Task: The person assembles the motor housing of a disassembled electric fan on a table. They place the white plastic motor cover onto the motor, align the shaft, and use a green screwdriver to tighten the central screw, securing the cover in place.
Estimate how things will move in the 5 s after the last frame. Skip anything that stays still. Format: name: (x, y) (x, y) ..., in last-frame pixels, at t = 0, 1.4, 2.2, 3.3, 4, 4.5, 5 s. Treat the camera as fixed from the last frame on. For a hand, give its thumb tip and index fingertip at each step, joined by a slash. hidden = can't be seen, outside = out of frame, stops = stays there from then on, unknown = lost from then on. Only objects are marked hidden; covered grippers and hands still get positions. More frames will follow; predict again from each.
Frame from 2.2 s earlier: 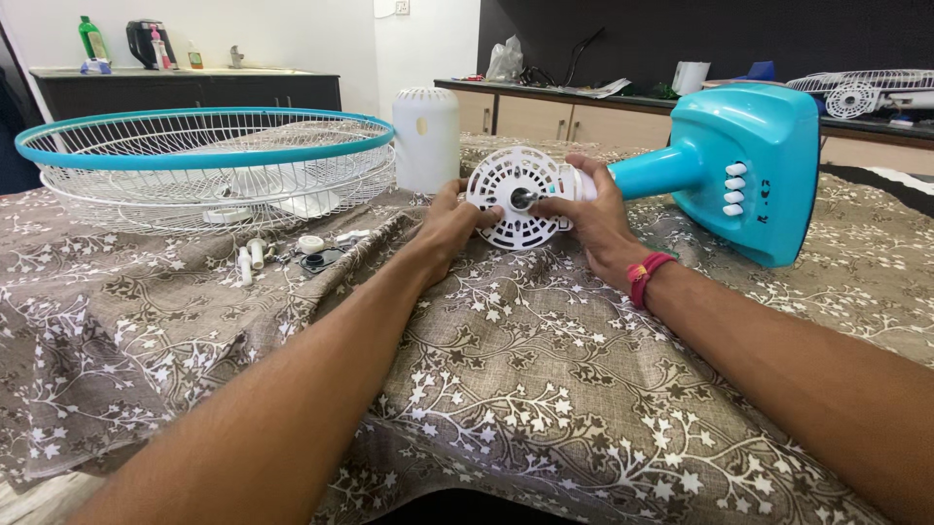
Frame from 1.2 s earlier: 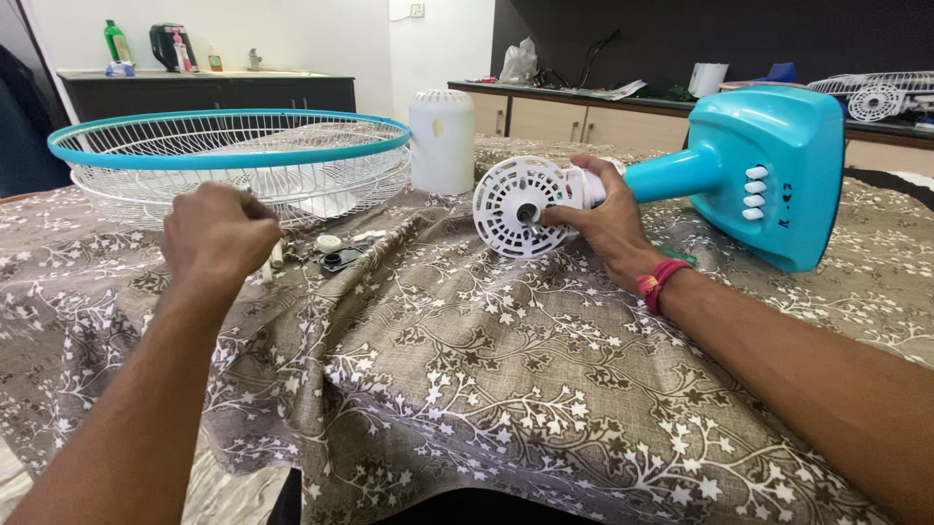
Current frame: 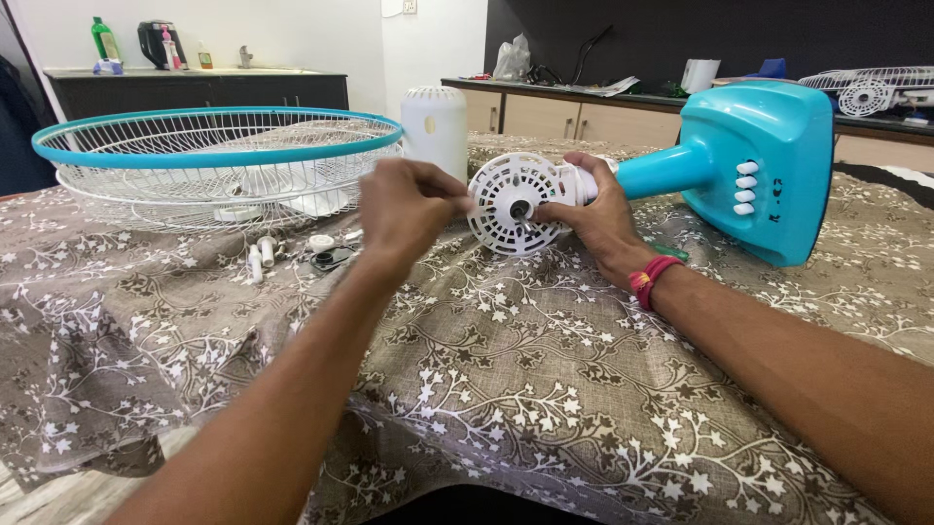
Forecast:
white perforated round motor cover: (518, 206) (516, 205) (518, 195) (525, 192) (526, 194) (525, 194) (524, 184)
small metal screw: (474, 206) (491, 217) (493, 198) hidden hidden hidden hidden
left hand: (461, 203)/(456, 192) (491, 217)/(482, 212) (488, 189)/(488, 192) (510, 183)/(472, 171) (502, 181)/(473, 191) (504, 199)/(485, 205) (496, 190)/(478, 175)
right hand: (537, 220)/(565, 158) (551, 193)/(601, 140) (522, 209)/(524, 193) (537, 164)/(540, 147) stops

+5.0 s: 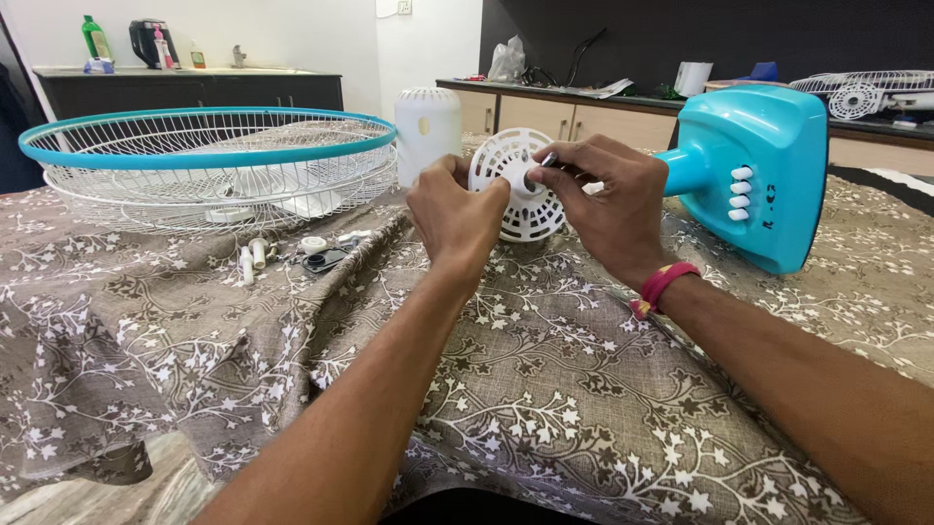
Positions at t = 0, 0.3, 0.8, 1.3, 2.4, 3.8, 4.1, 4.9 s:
white perforated round motor cover: (522, 185) (516, 190) (518, 189) (525, 194) (533, 191) (530, 166) (531, 165) (542, 162)
left hand: (494, 191)/(476, 176) (490, 196)/(473, 189) (491, 192)/(470, 182) (499, 192)/(501, 168) (541, 208)/(493, 166) (546, 207)/(480, 132) (544, 207)/(483, 123) (551, 210)/(514, 127)
right hand: (536, 172)/(539, 153) (530, 179)/(535, 160) (534, 175)/(535, 158) (539, 166)/(541, 149) (546, 151)/(548, 138) (520, 162)/(534, 153) (519, 161)/(536, 152) (633, 260)/(650, 248)

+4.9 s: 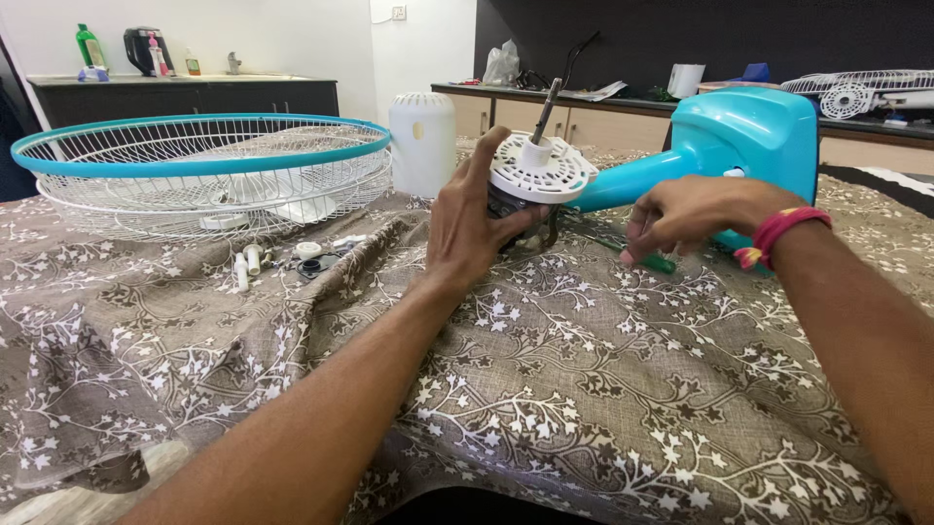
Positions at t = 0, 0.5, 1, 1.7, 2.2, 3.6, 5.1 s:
teal fan body with motor: (689, 171) (688, 173) (691, 172) (721, 162) (718, 164) (713, 155) (707, 166)
green screwdriver: (639, 257) (641, 253) (654, 197) (566, 93) (565, 95) (545, 89) (540, 94)
left hand: (547, 212)/(509, 131) (546, 215)/(500, 147) (547, 217)/(495, 142) (546, 212)/(507, 153) (545, 215)/(512, 151) (537, 211)/(524, 155) (540, 213)/(499, 144)
right hand: (629, 261)/(646, 249) (646, 258)/(662, 264) (658, 178)/(659, 189) (576, 68)/(575, 26) (573, 71)/(564, 18) (549, 65)/(535, 18) (546, 62)/(538, 21)

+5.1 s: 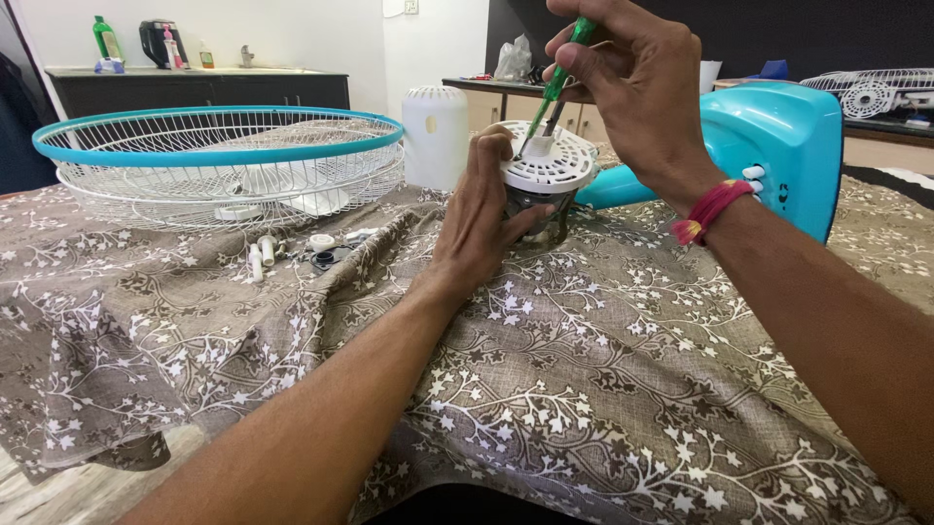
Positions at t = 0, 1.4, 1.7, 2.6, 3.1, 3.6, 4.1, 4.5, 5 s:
white perforated round motor cover: (543, 156) (547, 157) (554, 170) (549, 171) (561, 190) (562, 195) (558, 188) stops
teal fan body with motor: (725, 160) (736, 169) (731, 165) (731, 142) (740, 160) (743, 161) (738, 139) (736, 135) (728, 133)
green screwdriver: (555, 85) (580, 106) (592, 124) (595, 151) (599, 157) (603, 158) (601, 163) (606, 179) (603, 183)
left hand: (551, 207)/(511, 136) (556, 217)/(519, 158) (549, 232)/(534, 164) (548, 226)/(527, 166) (550, 243)/(534, 153) (547, 249)/(543, 170) (549, 249)/(531, 169) stops
right hand: (562, 51)/(554, 9) (568, 93)/(588, 59) (589, 95)/(594, 52) (588, 137)/(610, 125) (623, 116)/(616, 115) (609, 123)/(615, 112) (604, 152)/(613, 137) (592, 166)/(629, 180) (609, 161)/(625, 175)

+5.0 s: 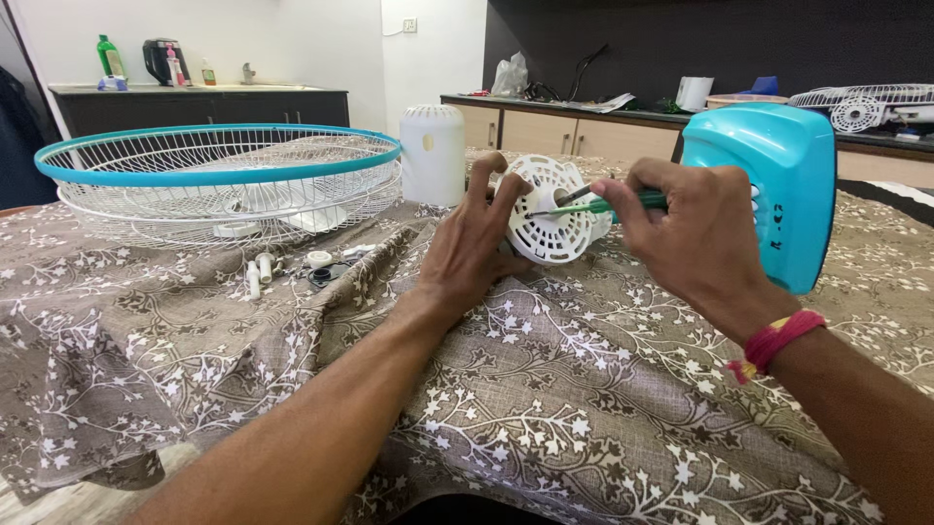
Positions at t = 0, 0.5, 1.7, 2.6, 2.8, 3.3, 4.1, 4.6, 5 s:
white perforated round motor cover: (549, 209) (551, 215) (551, 221) (551, 223) (550, 225) (547, 225) (534, 207) (528, 200) (508, 194)
teal fan body with motor: (718, 157) (709, 165) (702, 182) (704, 189) (704, 185) (699, 188) (698, 192) (706, 193) (706, 192)
green screwdriver: (598, 206) (604, 217) (591, 232) (606, 235) (608, 236) (607, 234) (616, 230) (586, 226) (579, 221)
left hand: (541, 271)/(522, 190) (544, 274)/(527, 198) (541, 270)/(535, 199) (548, 268)/(532, 201) (545, 272)/(533, 202) (547, 268)/(532, 193) (536, 253)/(497, 159) (532, 240)/(489, 168) (487, 229)/(451, 151)
right hand: (603, 185)/(619, 198) (600, 206)/(618, 207) (595, 217)/(602, 228) (589, 227)/(597, 229) (594, 225)/(603, 245) (607, 214)/(604, 264) (591, 207)/(579, 233) (561, 193)/(555, 216) (551, 203)/(555, 219)

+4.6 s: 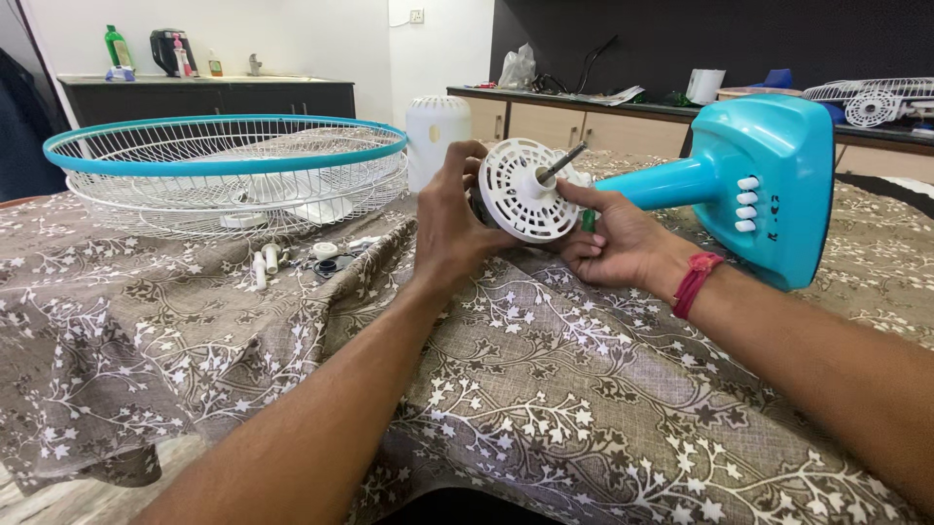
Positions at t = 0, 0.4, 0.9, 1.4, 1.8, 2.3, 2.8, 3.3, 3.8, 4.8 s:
white perforated round motor cover: (530, 190) (510, 183) (496, 185) (488, 187) (489, 187) (490, 187) (488, 189) stops
green screwdriver: (588, 216) (581, 211) (574, 198) (559, 195) (561, 192) (566, 193) (567, 195) (566, 199) (572, 200) (576, 198)
left hand: (533, 230)/(490, 157) (488, 219)/(452, 140) (496, 244)/(464, 167) (505, 217)/(456, 174) (499, 212)/(461, 174) (495, 213)/(471, 181) (499, 191)/(471, 181) (498, 187)/(456, 173) (495, 186)/(444, 151) (495, 185)/(444, 159)
right hand: (563, 182)/(557, 206) (553, 192)/(556, 209) (539, 196)/(537, 212) (531, 190)/(525, 221) (533, 190)/(522, 216) (537, 198)/(522, 220) (540, 203)/(520, 225) (533, 206)/(527, 226) (551, 190)/(526, 218) (553, 187)/(533, 216)

